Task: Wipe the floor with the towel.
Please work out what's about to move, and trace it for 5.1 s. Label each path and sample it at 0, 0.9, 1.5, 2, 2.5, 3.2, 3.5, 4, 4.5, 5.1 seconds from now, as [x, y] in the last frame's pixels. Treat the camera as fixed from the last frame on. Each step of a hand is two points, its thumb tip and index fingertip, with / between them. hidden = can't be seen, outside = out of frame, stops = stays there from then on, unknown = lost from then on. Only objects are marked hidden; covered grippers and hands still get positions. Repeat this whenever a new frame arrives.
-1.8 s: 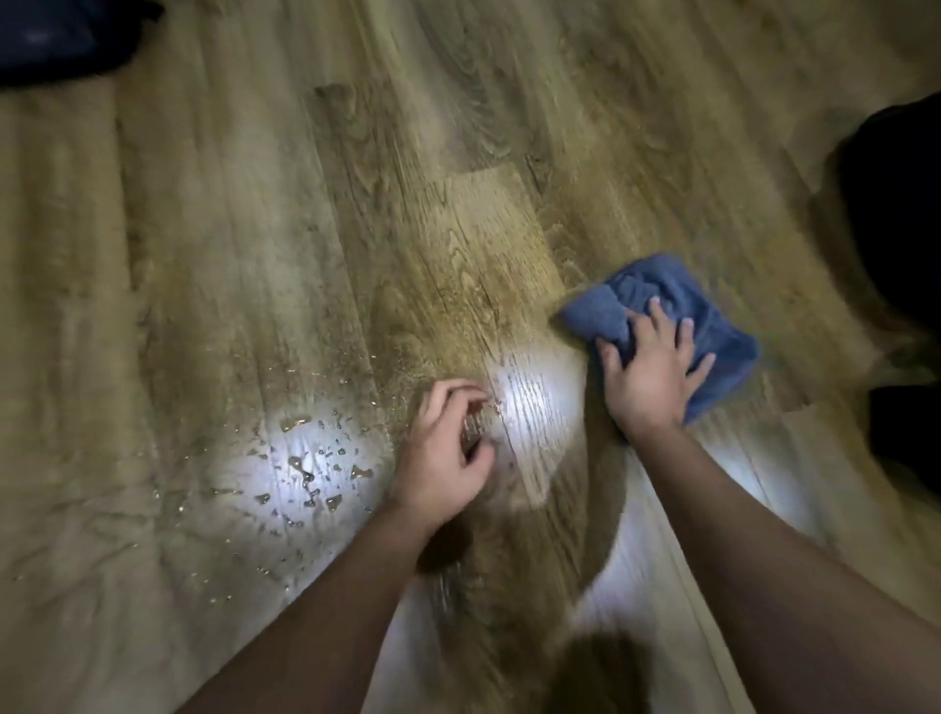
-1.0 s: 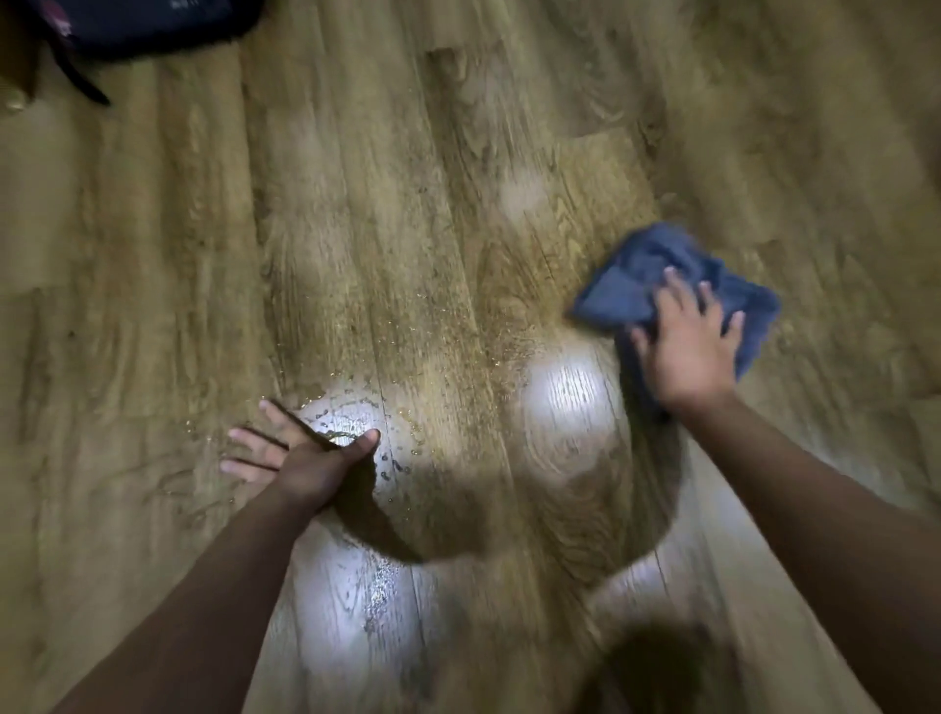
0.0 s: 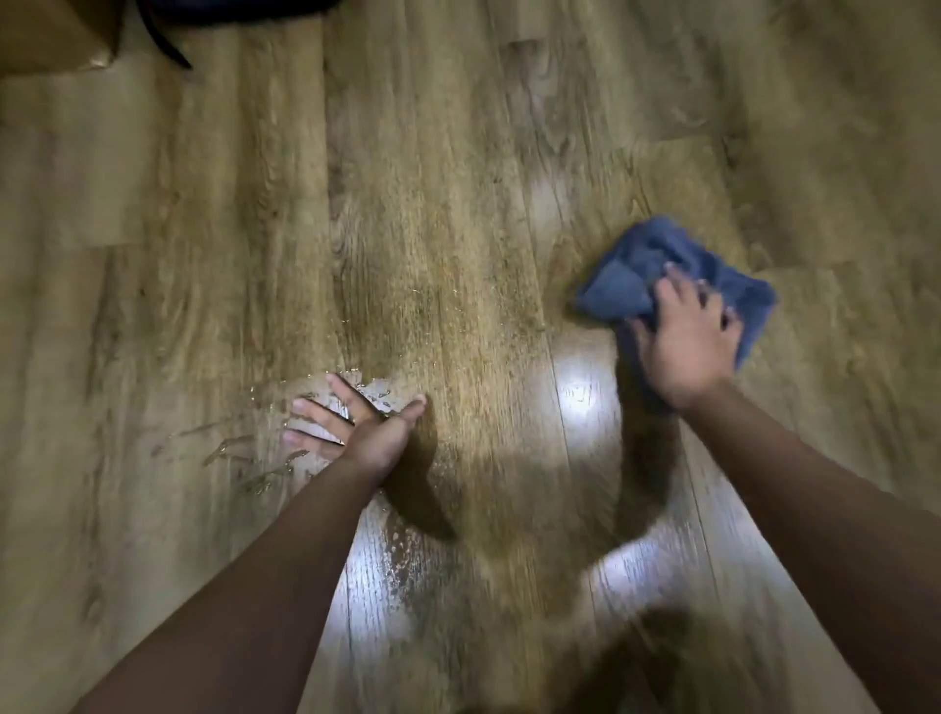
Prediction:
blue towel: [673, 305] [520, 396] [410, 507] [461, 324] [360, 583] [302, 331] [298, 569] [256, 338] [304, 557] [146, 408]
left hand: [427, 380]/[342, 374] [259, 444]/[220, 448] [237, 470]/[203, 488] [240, 475]/[206, 476] [238, 474]/[214, 474] [159, 492]/[144, 466] [156, 496]/[145, 468] [153, 499]/[151, 471] [100, 507]/[91, 474] [104, 508]/[49, 481]
right hand: [633, 317]/[652, 287] [498, 442]/[487, 399] [390, 596]/[366, 540] [428, 345]/[442, 312] [343, 647]/[322, 619] [269, 369]/[272, 333] [292, 621]/[281, 617] [237, 377]/[229, 342] [323, 655]/[281, 603] [141, 477]/[118, 444]

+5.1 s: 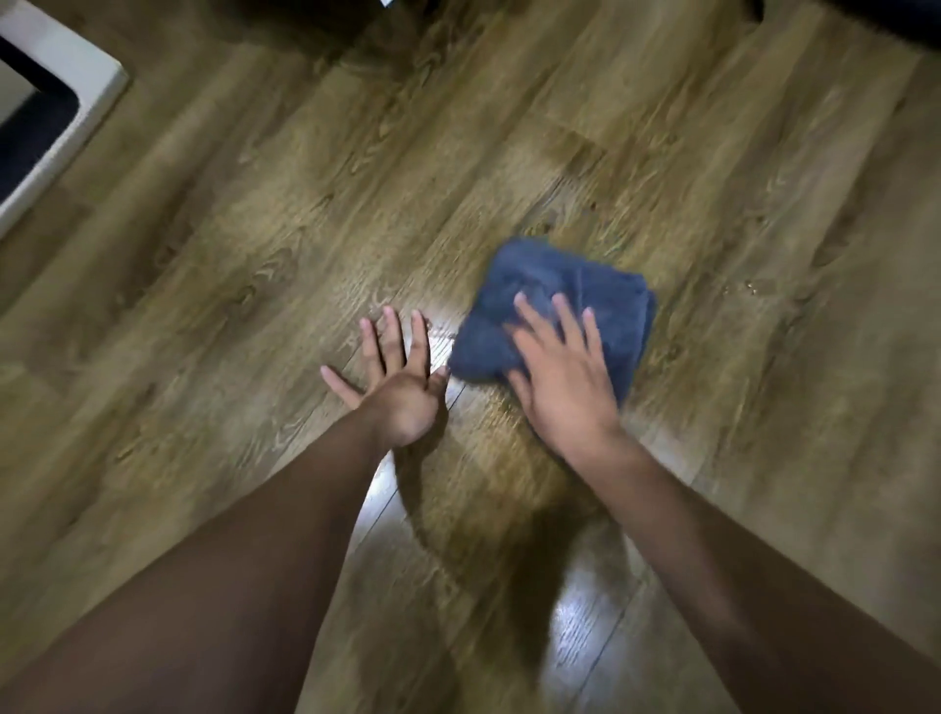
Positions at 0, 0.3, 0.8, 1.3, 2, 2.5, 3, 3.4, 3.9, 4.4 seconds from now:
blue towel: [559, 321] [525, 537] [545, 286] [505, 542] [420, 335] [411, 414] [490, 310] [397, 320] [621, 307] [659, 466]
left hand: [440, 365]/[418, 311] [440, 365]/[422, 312] [443, 328]/[414, 314] [464, 371]/[409, 306] [330, 346]/[308, 333] [337, 341]/[317, 328] [339, 341]/[316, 328] [337, 334]/[300, 331] [405, 402]/[307, 321] [608, 333]/[597, 286]
right hand: [509, 374]/[506, 330] [519, 593]/[495, 568] [492, 324]/[495, 283] [508, 625]/[477, 587] [400, 385]/[372, 341] [392, 479]/[372, 444] [465, 359]/[457, 310] [361, 366]/[351, 326] [585, 356]/[590, 311] [606, 520]/[599, 481]

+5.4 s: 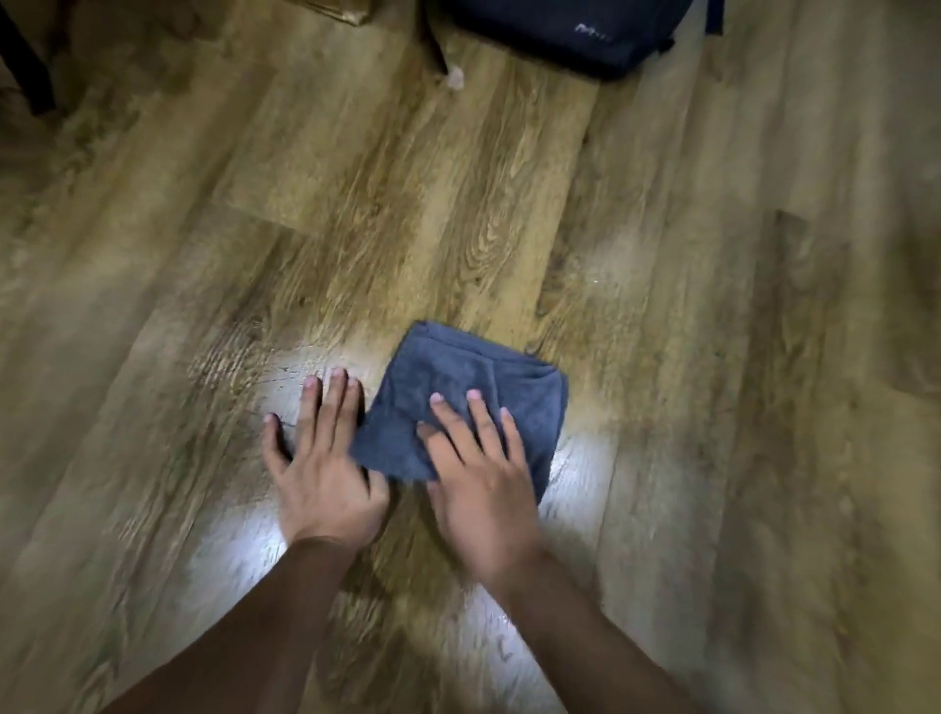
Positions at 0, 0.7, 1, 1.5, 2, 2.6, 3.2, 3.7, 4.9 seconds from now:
blue towel: [468, 412] [539, 306] [391, 326] [758, 391] [543, 570] [877, 479] [882, 558] [800, 673] outside
left hand: [371, 451]/[344, 382] [369, 443]/[352, 393] [366, 442]/[339, 405] [368, 437]/[344, 407] [374, 440]/[327, 418] [677, 488]/[673, 439] [677, 490]/[681, 440] [677, 488]/[676, 436] [821, 588]/[820, 533]
right hand: [430, 480]/[424, 433] [476, 318]/[497, 276] [351, 369]/[342, 319] [708, 400]/[737, 373] [542, 622]/[516, 585] [818, 491]/[842, 459] [844, 586]/[868, 534] outside/[762, 663] outside

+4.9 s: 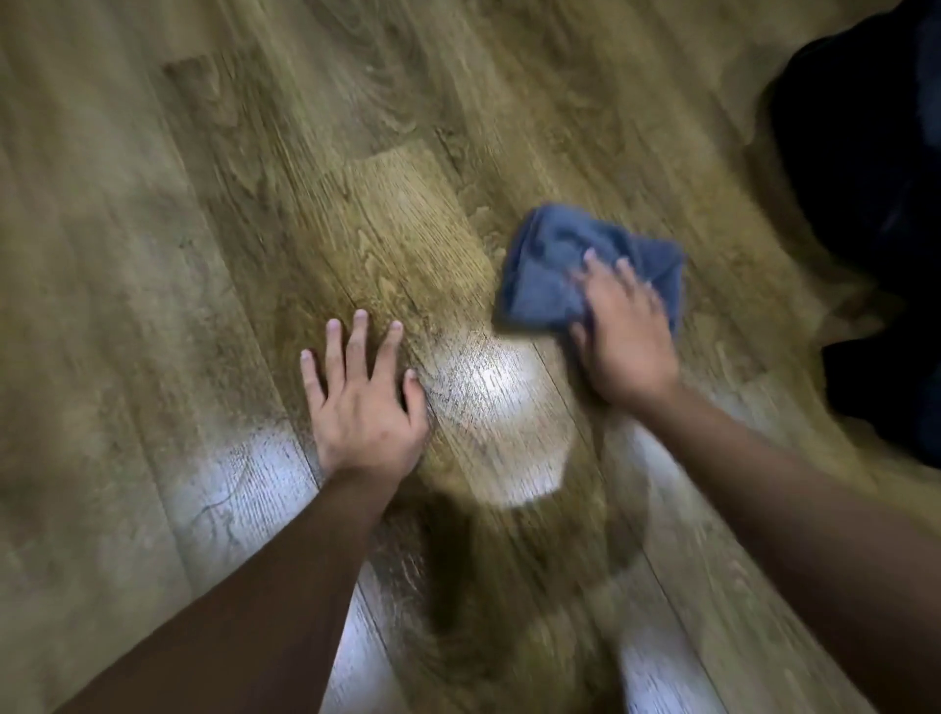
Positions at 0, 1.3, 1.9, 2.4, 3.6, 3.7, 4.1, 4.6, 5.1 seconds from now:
blue towel: [591, 275] [589, 598] [550, 547] [429, 557] [491, 585] [533, 558] [550, 353] [505, 471] [460, 264]
left hand: [405, 373]/[387, 326] [558, 575]/[550, 531] [436, 434]/[399, 390] [361, 423]/[327, 383] [329, 422]/[299, 383] [323, 429]/[294, 383] [312, 427]/[287, 382] [269, 345]/[248, 318] [272, 342]/[246, 300]
right hand: [571, 321]/[576, 275] [667, 539]/[607, 509] [526, 560]/[569, 453] [341, 603]/[396, 491] [448, 641]/[450, 549] [494, 596]/[497, 510] [482, 337]/[537, 297] [464, 499]/[474, 426] [395, 260]/[438, 213]

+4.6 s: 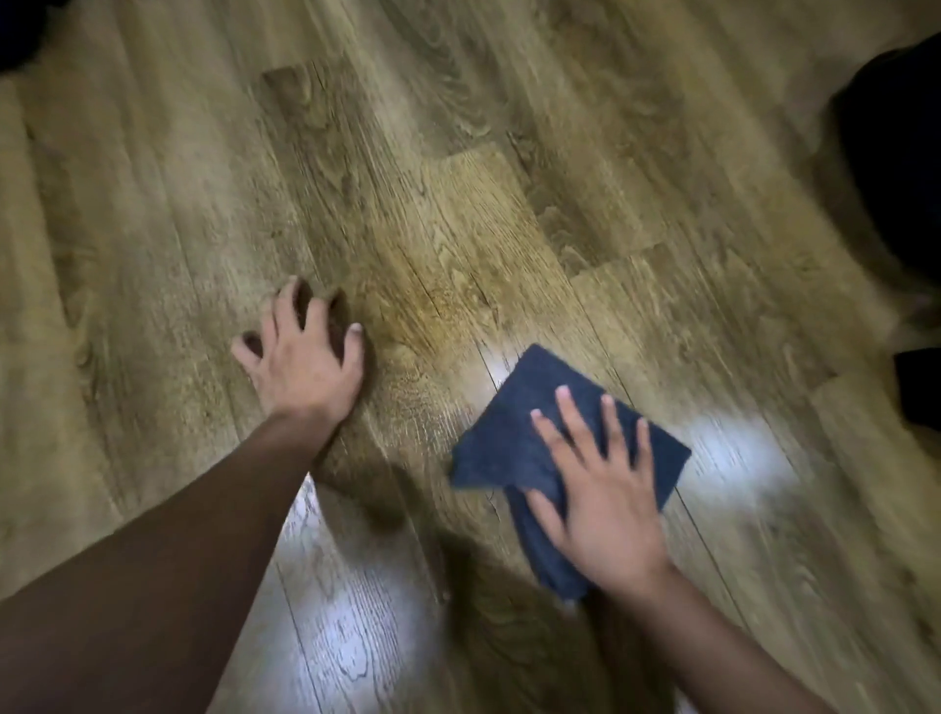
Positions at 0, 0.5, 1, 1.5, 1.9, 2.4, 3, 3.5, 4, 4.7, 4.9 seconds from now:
blue towel: [570, 459] [531, 258] [565, 288] [423, 251] [523, 162] [414, 234] [335, 188] [449, 246] [251, 232] [365, 218] [178, 267]
left hand: [349, 328]/[328, 303] [352, 326]/[328, 286] [340, 301]/[313, 248] [339, 305]/[308, 252] [341, 299]/[311, 250] [340, 303]/[301, 262] [343, 308]/[303, 274] [120, 341]/[73, 320] [86, 358]/[44, 323] [74, 365]/[45, 328] [74, 368]/[59, 340]
right hand: [530, 484]/[539, 415] [470, 252]/[510, 210] [518, 287]/[548, 247] [380, 277]/[393, 221] [473, 160]/[504, 127] [381, 263]/[376, 212] [286, 205]/[292, 158] [407, 262]/[422, 222] [190, 249]/[219, 201] [311, 214]/[359, 186] [124, 297]/[143, 240]

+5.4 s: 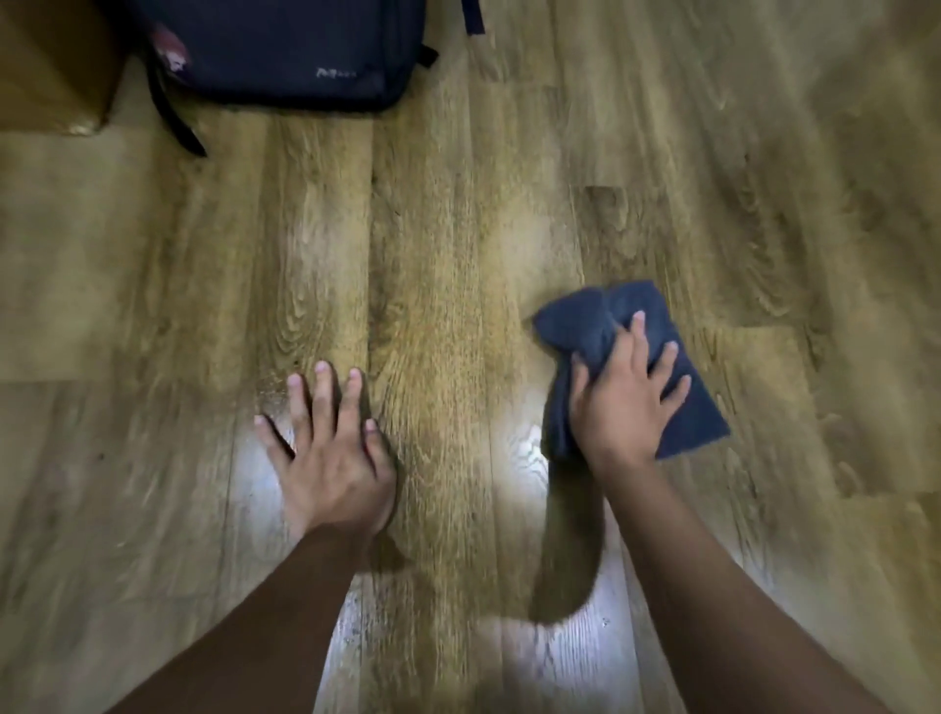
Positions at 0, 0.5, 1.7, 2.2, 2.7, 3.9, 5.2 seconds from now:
blue towel: [628, 371] [488, 416] [350, 334] [474, 419] [373, 544] [348, 498] outside
left hand: [364, 422]/[345, 370] [360, 431]/[337, 374] [195, 464]/[172, 417] [191, 470]/[175, 416] [187, 481]/[181, 424] [60, 665]/[38, 606] outside
right hand: [578, 358]/[614, 332] [449, 450]/[458, 392] [285, 356]/[313, 301] [427, 435]/[442, 384] [336, 598]/[334, 530] [287, 522]/[309, 462] outside

